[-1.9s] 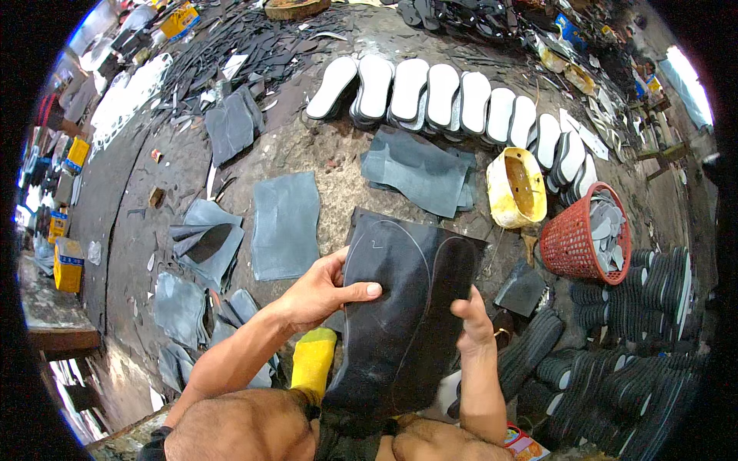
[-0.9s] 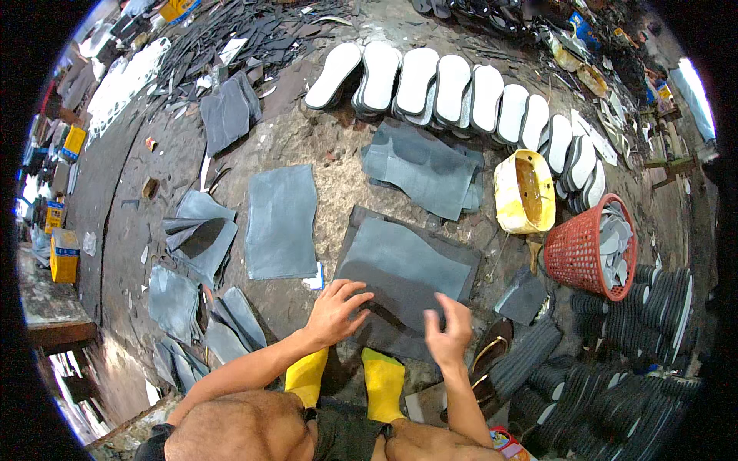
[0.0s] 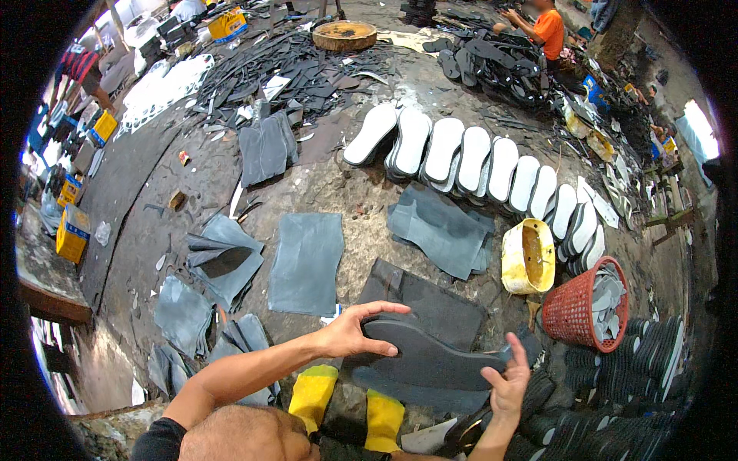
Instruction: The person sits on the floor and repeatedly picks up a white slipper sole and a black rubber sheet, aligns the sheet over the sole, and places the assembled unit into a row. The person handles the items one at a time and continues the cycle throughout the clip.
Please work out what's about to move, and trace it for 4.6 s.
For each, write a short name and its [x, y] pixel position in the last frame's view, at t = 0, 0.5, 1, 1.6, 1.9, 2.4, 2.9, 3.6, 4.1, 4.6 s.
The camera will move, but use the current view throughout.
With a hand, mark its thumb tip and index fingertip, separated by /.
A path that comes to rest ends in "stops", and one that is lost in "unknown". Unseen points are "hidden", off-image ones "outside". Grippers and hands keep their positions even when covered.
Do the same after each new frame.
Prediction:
black and grey rubber sheet: [429, 371] [414, 358] [410, 358] [410, 358] [410, 358] [413, 362] [410, 335] [410, 335] [411, 337] [454, 342]
white and black slipper sole: [432, 357] [426, 342] [416, 342] [416, 342] [416, 342] [422, 343] [417, 319] [417, 319] [418, 319] hidden
white and black slipper sole: hidden hidden hidden [410, 110] [463, 235] [523, 332] [414, 360] [402, 356] [411, 359] hidden
white and black slipper sole: [444, 149] [444, 149] [449, 140] [472, 158] stops
left hand: [393, 353]/[405, 309] [396, 346]/[407, 319] [422, 180]/[411, 171] [379, 128]/[383, 132] [346, 226]/[369, 224] [371, 358]/[403, 327] [365, 340]/[361, 328] [357, 335]/[353, 329] [382, 368]/[397, 353] [400, 306]/[417, 331]
right hand: [481, 374]/[506, 338] [447, 199]/[457, 187] [430, 161]/[462, 149] [459, 171]/[489, 142] [529, 224]/[533, 202] [572, 330]/[571, 331] [467, 360]/[472, 349] [446, 368]/[459, 359] [452, 369]/[474, 363] [470, 386]/[482, 362]

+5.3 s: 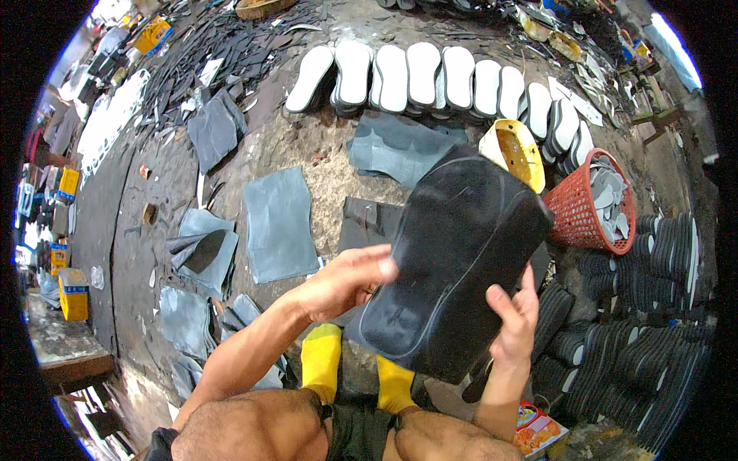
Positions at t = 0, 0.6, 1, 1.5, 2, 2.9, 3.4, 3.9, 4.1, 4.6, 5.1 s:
black and grey rubber sheet: [452, 263] [424, 305] [413, 313] [417, 292] [409, 293] [417, 277] [423, 287] [227, 117] [207, 145] stops
white and black slipper sole: hidden [415, 246] hidden hidden hidden [410, 297] hidden hidden hidden hidden hidden
left hand: [398, 283]/[414, 260] [374, 340]/[389, 301] [373, 336]/[385, 291] [370, 289]/[371, 257] [341, 276]/[356, 274] [373, 324]/[377, 297] [371, 278]/[374, 281] [198, 192]/[207, 192] [268, 272]/[250, 266] [259, 260]/[263, 255] [260, 253]/[261, 247]
right hand: [486, 288]/[510, 249] [488, 267]/[504, 255] [463, 255]/[466, 247] [447, 287]/[465, 258] [427, 261]/[432, 222] [446, 287]/[465, 263] [488, 291]/[491, 286] [453, 222]/[459, 208] [356, 259]/[356, 249] [261, 266]/[269, 250] [266, 250]/[266, 244]

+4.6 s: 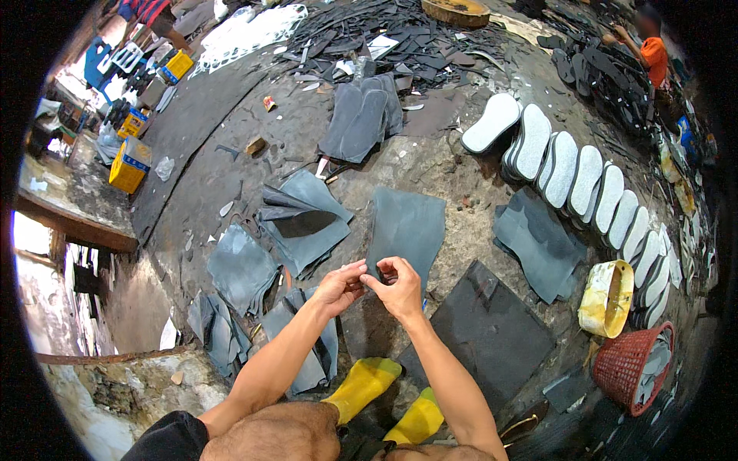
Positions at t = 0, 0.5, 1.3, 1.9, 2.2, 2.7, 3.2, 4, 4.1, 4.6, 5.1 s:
black and grey rubber sheet: [406, 234] [404, 236] [403, 238] [404, 236] [405, 237] [466, 231] [560, 319] [469, 363] [473, 357] [478, 350] [480, 352]
left hand: [361, 266]/[364, 260] [368, 262]/[369, 254] [379, 267]/[378, 261] [380, 267]/[382, 264] [375, 260]/[377, 256] [311, 267]/[316, 258] [322, 256]/[317, 250] [456, 327]/[460, 303] [456, 330]/[469, 289] [421, 339]/[442, 298] [403, 331]/[408, 314]
right hand: [366, 277]/[380, 265] [382, 269]/[383, 261] [390, 279]/[390, 265] [391, 275]/[393, 263] [392, 278]/[392, 260] [521, 245]/[528, 239] [604, 298]/[600, 275] [494, 400]/[499, 400] [495, 401]/[501, 402] [488, 399]/[498, 398] [616, 322]/[620, 321]

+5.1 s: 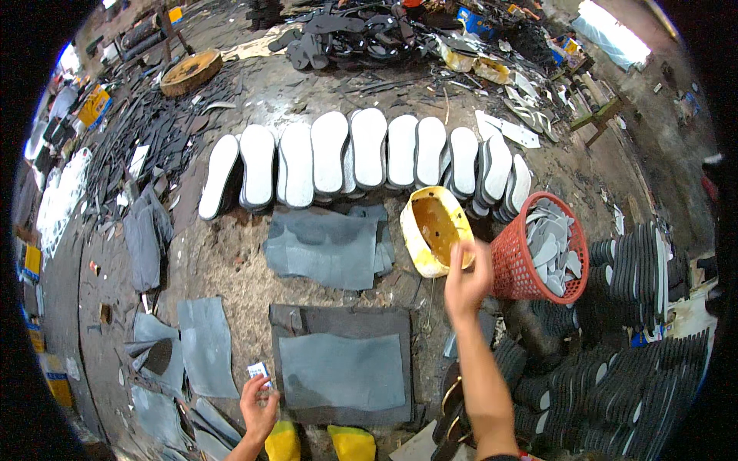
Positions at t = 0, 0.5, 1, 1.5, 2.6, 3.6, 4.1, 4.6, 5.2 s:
black and grey rubber sheet: [341, 371] [341, 371] [341, 371] [341, 371] [341, 371] [341, 371] [343, 376] [357, 376] [351, 377]
white and black slipper sole: [497, 167] [498, 162] [505, 136] [341, 330] [347, 388] [353, 390] [356, 392] hidden hidden
left hand: [274, 394]/[266, 379] [262, 408]/[252, 390] [270, 394]/[261, 376] [275, 362]/[265, 326] [293, 390]/[288, 383] [335, 404]/[340, 389] [330, 407]/[335, 383] [319, 424]/[321, 378] [306, 416]/[326, 382]
right hand: [457, 251]/[463, 246] [480, 187]/[512, 185] [490, 156]/[498, 162] [470, 285]/[449, 256] [398, 383]/[404, 365] [397, 385]/[402, 369] [465, 367]/[468, 357] [391, 402]/[392, 388] [387, 406]/[391, 382]

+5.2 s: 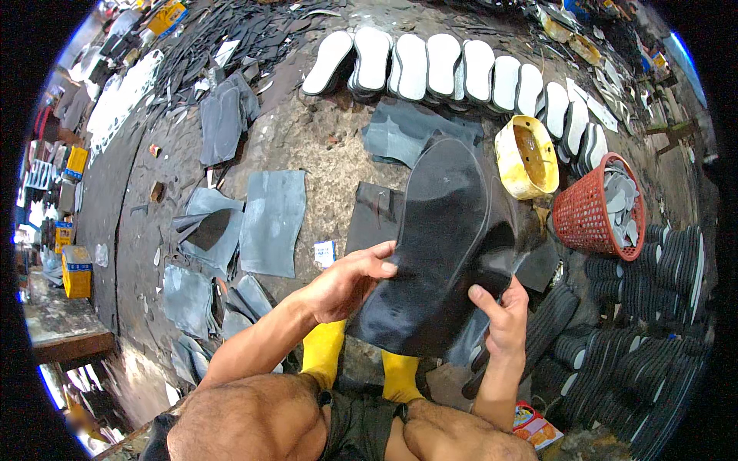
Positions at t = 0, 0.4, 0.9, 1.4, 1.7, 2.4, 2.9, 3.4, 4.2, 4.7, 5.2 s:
white and black slipper sole: [443, 63] [443, 63] [443, 63] [443, 63] [443, 63] [443, 63] [443, 63] [443, 63] [443, 63] [443, 63] [457, 50]
black and grey rubber sheet: [444, 251] [447, 261] [450, 287] [437, 298] [435, 299] [413, 322] [386, 298] [391, 287] [405, 255] [378, 261] [376, 237]
white and black slipper sole: hidden hidden [433, 233] [416, 256] hidden hidden hidden hidden [405, 279] [365, 236] [354, 232]
left hand: [401, 272]/[419, 250] [403, 318]/[421, 275] [390, 326]/[407, 295] [378, 333]/[397, 306] [381, 330]/[402, 297] [408, 318]/[419, 292] [374, 248]/[385, 232] [380, 291]/[381, 259] [378, 315]/[389, 290] [342, 253]/[379, 237] [361, 268]/[333, 221]
right hand: [471, 290]/[479, 267] [499, 239]/[528, 195] [495, 254]/[509, 243] [489, 257]/[508, 255] [486, 254]/[499, 254] [443, 294]/[451, 284] [444, 314]/[461, 233] [436, 301]/[458, 244] [505, 269]/[531, 256] [428, 86]/[451, 71] [450, 55]/[482, 59]

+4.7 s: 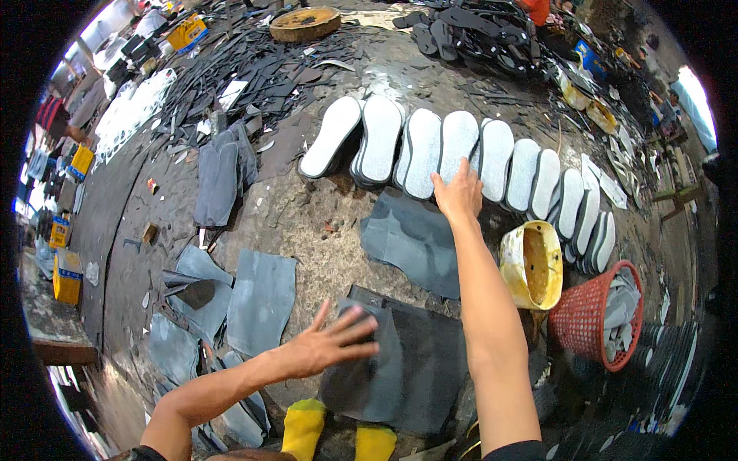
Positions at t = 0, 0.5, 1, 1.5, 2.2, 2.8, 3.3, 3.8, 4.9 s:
white and black slipper sole: [458, 145] [474, 131] [494, 155] stops
black and grey rubber sheet: [363, 366] [364, 338] [404, 397] [401, 389] [401, 389] [401, 389] [401, 389] [404, 388] [460, 426]
white and black slipper sole: [353, 334] [343, 327] [416, 380] [413, 367] [413, 367] [413, 367] [413, 367] [415, 369] hidden
white and black slipper sole: hidden [458, 155] [461, 147] [471, 182] [431, 392] [393, 399] [396, 403] [397, 404] hidden
left hand: [328, 352]/[367, 345] [346, 368]/[321, 319] [408, 375]/[433, 346] [441, 211]/[442, 192] [360, 349]/[371, 341] [341, 370]/[341, 362] [362, 403]/[373, 394] [369, 407]/[385, 396] [394, 439]/[406, 388]
right hand: [438, 177]/[466, 160] [467, 146]/[500, 147] [440, 166]/[478, 156] [478, 220]/[496, 196] [516, 377]/[507, 374] [438, 414]/[452, 405] [436, 411]/[448, 404] [436, 414]/[450, 407] [470, 425]/[509, 389]

